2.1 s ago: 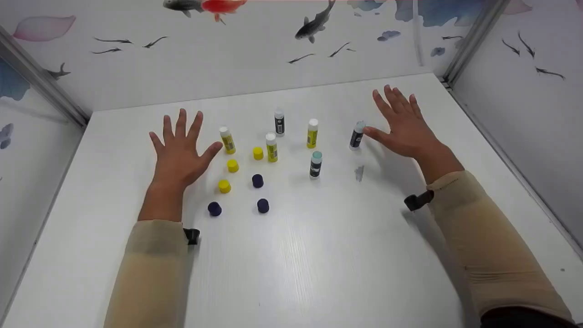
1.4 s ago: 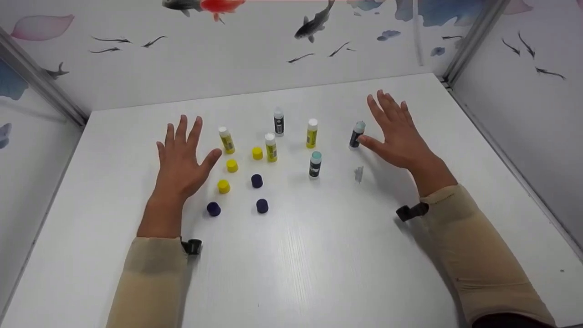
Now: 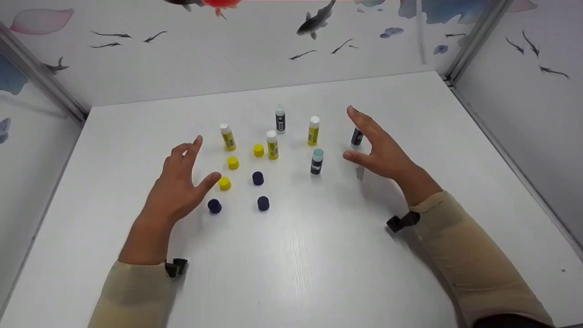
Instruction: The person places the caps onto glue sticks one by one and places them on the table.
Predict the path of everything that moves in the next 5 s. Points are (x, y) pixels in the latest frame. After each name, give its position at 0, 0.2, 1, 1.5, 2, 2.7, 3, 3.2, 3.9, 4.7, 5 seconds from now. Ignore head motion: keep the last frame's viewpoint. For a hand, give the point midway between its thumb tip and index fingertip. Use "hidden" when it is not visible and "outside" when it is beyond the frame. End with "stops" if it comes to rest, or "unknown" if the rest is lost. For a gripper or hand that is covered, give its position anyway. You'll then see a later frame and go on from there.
left hand: (218, 157) (219, 161) (223, 183) (225, 193) (228, 196) (229, 203) (225, 206) stops
right hand: (348, 135) (345, 135) (327, 147) (323, 154) (322, 158) (317, 159) (318, 160) (317, 160) (316, 166) stops

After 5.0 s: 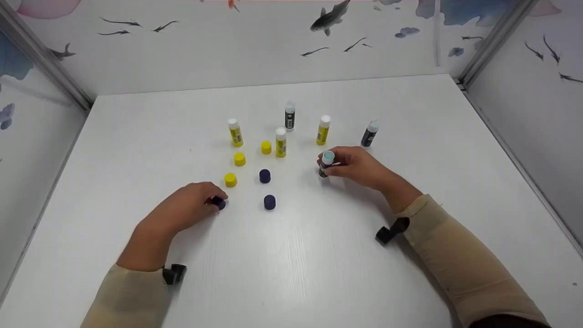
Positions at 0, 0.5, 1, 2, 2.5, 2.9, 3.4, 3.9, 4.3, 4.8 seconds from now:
dark blue cap: (219, 203) (218, 202) (219, 202) (223, 191) (226, 185) (231, 180) (244, 173) (260, 170) (272, 166) (283, 165)
left hand: (227, 206) (227, 205) (225, 205) (233, 196) (236, 191) (240, 185) (253, 179) (267, 176) (279, 175) (291, 170)

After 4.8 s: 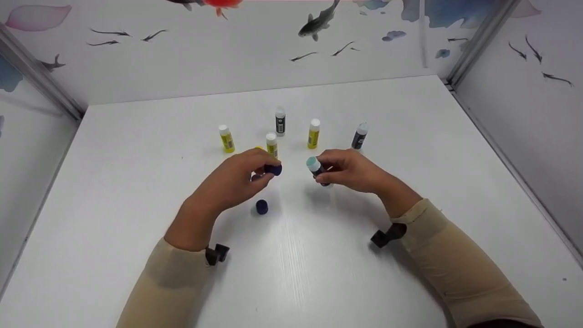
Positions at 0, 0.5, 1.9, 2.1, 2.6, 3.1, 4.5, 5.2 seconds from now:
dark blue cap: (273, 169) (277, 169) (287, 176) (287, 177) (288, 179) (290, 179) (294, 181) (296, 181)
left hand: (281, 175) (285, 174) (294, 181) (294, 183) (295, 183) (297, 184) (301, 185) (304, 185)
right hand: (318, 178) (314, 181) (307, 185) stops

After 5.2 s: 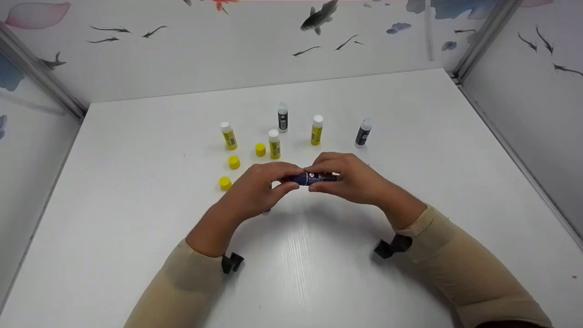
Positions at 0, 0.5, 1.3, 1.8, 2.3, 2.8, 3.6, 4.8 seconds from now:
dark blue cap: (299, 179) (299, 178) (300, 178) (300, 179) (301, 178) (307, 175) (334, 155) (399, 101)
dark blue glue stick: (320, 179) (319, 177) (320, 177) (320, 178) (321, 177) (326, 179) (345, 164) (395, 123)
left hand: (307, 183) (308, 183) (308, 183) (308, 183) (310, 181) (318, 179) (329, 167) (342, 168)
right hand: (310, 185) (310, 184) (310, 185) (310, 185) (312, 184) (319, 184) (340, 167) (394, 116)

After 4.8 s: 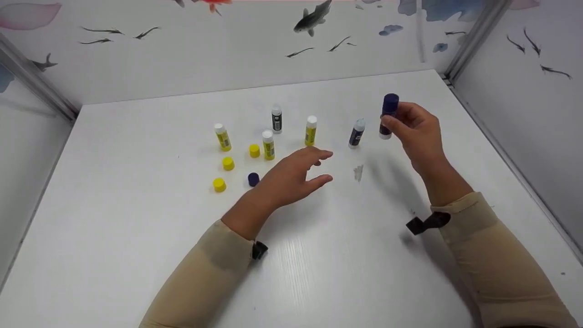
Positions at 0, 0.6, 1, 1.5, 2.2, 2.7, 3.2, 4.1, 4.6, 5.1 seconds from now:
dark blue cap: (391, 102) (402, 97) (400, 101) (395, 106) stops
left hand: (335, 168) (337, 168) (341, 167) (341, 168) (312, 172) (298, 177) (291, 183) (276, 198) (274, 203) (270, 205)
right hand: (386, 117) (396, 110) (395, 112) (391, 116) (391, 118) (391, 118) (392, 119) (391, 120) (393, 117) (400, 118)

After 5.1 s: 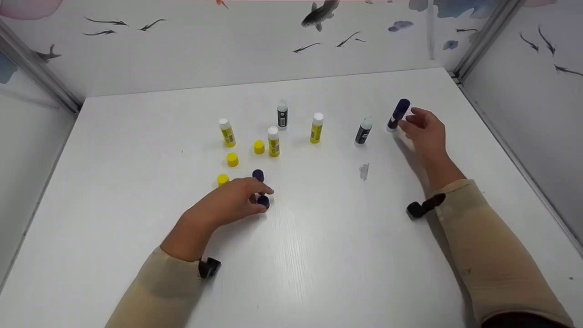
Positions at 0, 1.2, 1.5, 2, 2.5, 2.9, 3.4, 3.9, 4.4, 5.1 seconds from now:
right hand: (408, 117) (413, 119) (404, 119) (389, 119) (375, 123) (368, 126) (365, 128) stops

